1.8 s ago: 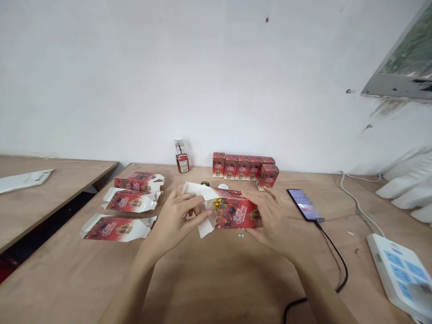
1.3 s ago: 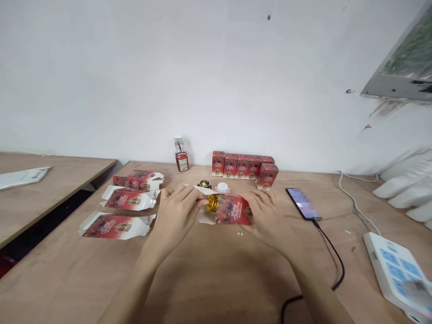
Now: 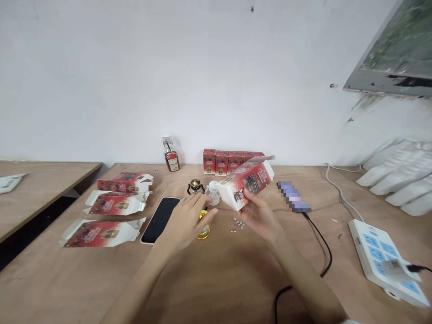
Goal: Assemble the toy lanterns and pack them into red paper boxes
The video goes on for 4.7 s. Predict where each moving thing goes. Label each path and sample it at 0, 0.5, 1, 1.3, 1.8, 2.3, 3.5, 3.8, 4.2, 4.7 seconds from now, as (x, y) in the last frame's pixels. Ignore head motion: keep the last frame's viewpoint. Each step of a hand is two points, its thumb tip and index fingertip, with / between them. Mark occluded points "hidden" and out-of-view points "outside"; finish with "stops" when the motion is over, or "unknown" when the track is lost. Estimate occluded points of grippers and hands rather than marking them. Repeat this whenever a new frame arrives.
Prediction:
red paper lantern box: (248, 181) (241, 191) (234, 195) (235, 193) (239, 187) (237, 194) (129, 192) (115, 192) (119, 189) (119, 189)
gold toy lantern: (203, 225) (201, 225) (201, 225) (201, 225) (201, 225) (201, 225) (201, 225) (200, 227) (202, 217) (201, 204)
left hand: (214, 210)/(211, 207) (208, 214)/(208, 199) (211, 212)/(211, 192) (211, 213)/(217, 202) (211, 220)/(224, 216) (216, 220)/(235, 214) unknown
right hand: (242, 189)/(236, 186) (233, 204)/(232, 190) (229, 205)/(227, 191) (227, 209)/(229, 188) (241, 193)/(235, 184) (238, 200)/(234, 188) (209, 233)/(199, 211) (207, 236)/(195, 215) (203, 234)/(213, 202) (228, 208)/(226, 210)

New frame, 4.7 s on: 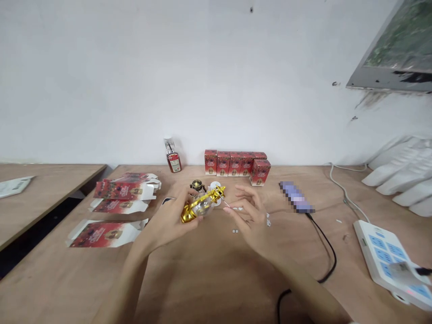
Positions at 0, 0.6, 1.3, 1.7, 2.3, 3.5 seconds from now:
gold toy lantern: (203, 205) (197, 198) (205, 205) (178, 192) (209, 206) (202, 209)
thin wire lantern handle: (226, 202) (233, 201) (234, 206) (257, 192) hidden hidden
small white battery cover: hidden hidden hidden (179, 188) (212, 205) (236, 208)
left hand: (200, 216)/(198, 197) (190, 196)/(186, 192) (194, 196)/(191, 202) (190, 194)/(177, 182) (211, 211)/(210, 194) (203, 215)/(204, 199)
right hand: (229, 209)/(228, 211) (242, 202)/(240, 209) (237, 198)/(237, 204) (259, 189)/(259, 193) (235, 191)/(236, 193) (237, 204)/(237, 208)

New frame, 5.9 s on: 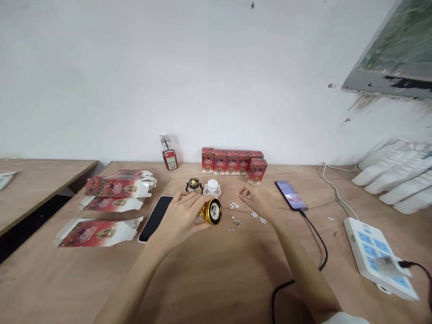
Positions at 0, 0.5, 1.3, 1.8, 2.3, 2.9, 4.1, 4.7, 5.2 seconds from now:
gold toy lantern: (210, 212) (224, 217) (244, 222) (247, 220) (249, 217) (257, 212) (248, 206) (214, 204) (213, 202)
silver button batteries: (215, 212) (218, 214) hidden hidden (237, 224) (237, 224) hidden hidden (239, 224)
left hand: (210, 216)/(212, 201) (231, 221)/(216, 205) (228, 218)/(231, 212) (230, 216)/(233, 223) (231, 215)/(236, 211) (233, 265)/(227, 223) (249, 223)/(244, 212) (247, 238)/(243, 219) (244, 239)/(236, 215)
right hand: (240, 195)/(241, 197) (220, 239)/(230, 206) (244, 230)/(248, 222) (246, 227)/(251, 221) (250, 224)/(255, 215) (264, 221)/(261, 209) (250, 213)/(253, 199) (219, 197)/(218, 180) (262, 172)/(256, 160)

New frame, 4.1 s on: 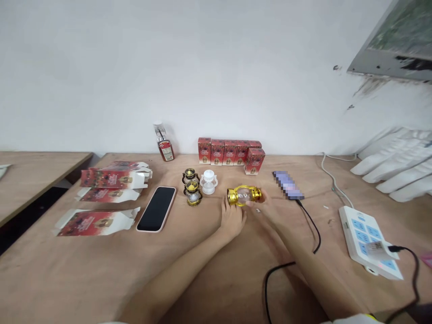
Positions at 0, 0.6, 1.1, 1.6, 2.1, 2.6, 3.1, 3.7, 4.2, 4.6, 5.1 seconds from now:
gold toy lantern: (244, 195) (209, 194) stops
red paper lantern box: (254, 161) (254, 161) (253, 160) (255, 162) (216, 226) (219, 225) (224, 232) (227, 231) (223, 234) (221, 229) (236, 215)
red toy lantern: hidden hidden hidden hidden hidden hidden (213, 226) (210, 223) (205, 220) (199, 216) (170, 202)
left hand: (244, 212)/(241, 202) (242, 226)/(239, 208) (240, 227)/(233, 205) (234, 223)/(231, 201) (222, 225)/(230, 204) (208, 213)/(208, 200) (193, 195)/(196, 196) (204, 231)/(209, 233) (204, 228)/(207, 235) (180, 209)/(181, 211) (143, 196)/(141, 196)
right hand: (246, 203)/(249, 189) (215, 187)/(214, 170) (259, 162)/(253, 150) (251, 164)/(259, 149) (213, 237)/(230, 178) (223, 249)/(231, 212) (230, 259)/(231, 223) (228, 254)/(233, 222) (225, 253)/(234, 225) (224, 247)/(234, 220) (234, 236)/(246, 218)

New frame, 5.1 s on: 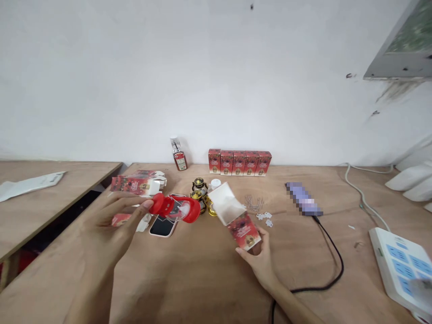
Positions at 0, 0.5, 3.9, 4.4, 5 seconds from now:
red paper lantern box: (242, 227) (247, 218) (171, 259) (91, 267) (111, 235)
red toy lantern: (175, 208) (204, 226) stops
left hand: (153, 201)/(152, 202) (199, 217)/(199, 222) (157, 256)/(165, 245) (79, 267)/(59, 275) (177, 237)/(177, 219)
right hand: (239, 250)/(252, 231) (259, 239)/(246, 229) (196, 304)/(209, 264) (209, 287)/(216, 255) (210, 279)/(213, 256)

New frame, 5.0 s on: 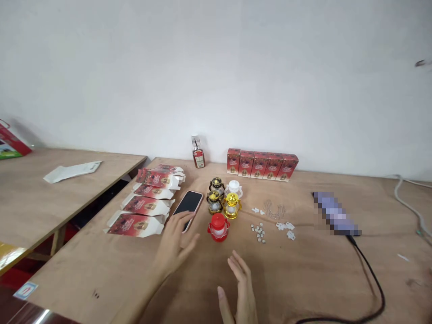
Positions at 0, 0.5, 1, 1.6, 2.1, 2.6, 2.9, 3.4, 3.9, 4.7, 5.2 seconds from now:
red toy lantern: (218, 228) (226, 235) (261, 229) (275, 233) (270, 252) (287, 257) (297, 257) (322, 240) (321, 238) (280, 228) (290, 226)
thin wire lantern handle: hidden (227, 234) (260, 228) (274, 233) (266, 244) (283, 252) (296, 258) (283, 205) hidden hidden hidden
left hand: (193, 236)/(194, 217) (230, 237)/(225, 213) (236, 216)/(243, 212) (256, 234)/(257, 240) (271, 226)/(257, 233) (279, 235)/(269, 241) (285, 242)/(273, 246) (282, 197)/(281, 206) (283, 222)/(286, 220) (278, 242)/(285, 225) (287, 228)/(288, 226)
right hand: (225, 285)/(228, 262) (246, 268)/(254, 250) (260, 244)/(269, 237) (279, 241)/(283, 235) (292, 247)/(275, 242) (307, 252)/(288, 243) (317, 251)/(297, 243) (343, 246)/(325, 245) (328, 243)/(314, 236) (297, 222)/(288, 213) (301, 228)/(297, 222)

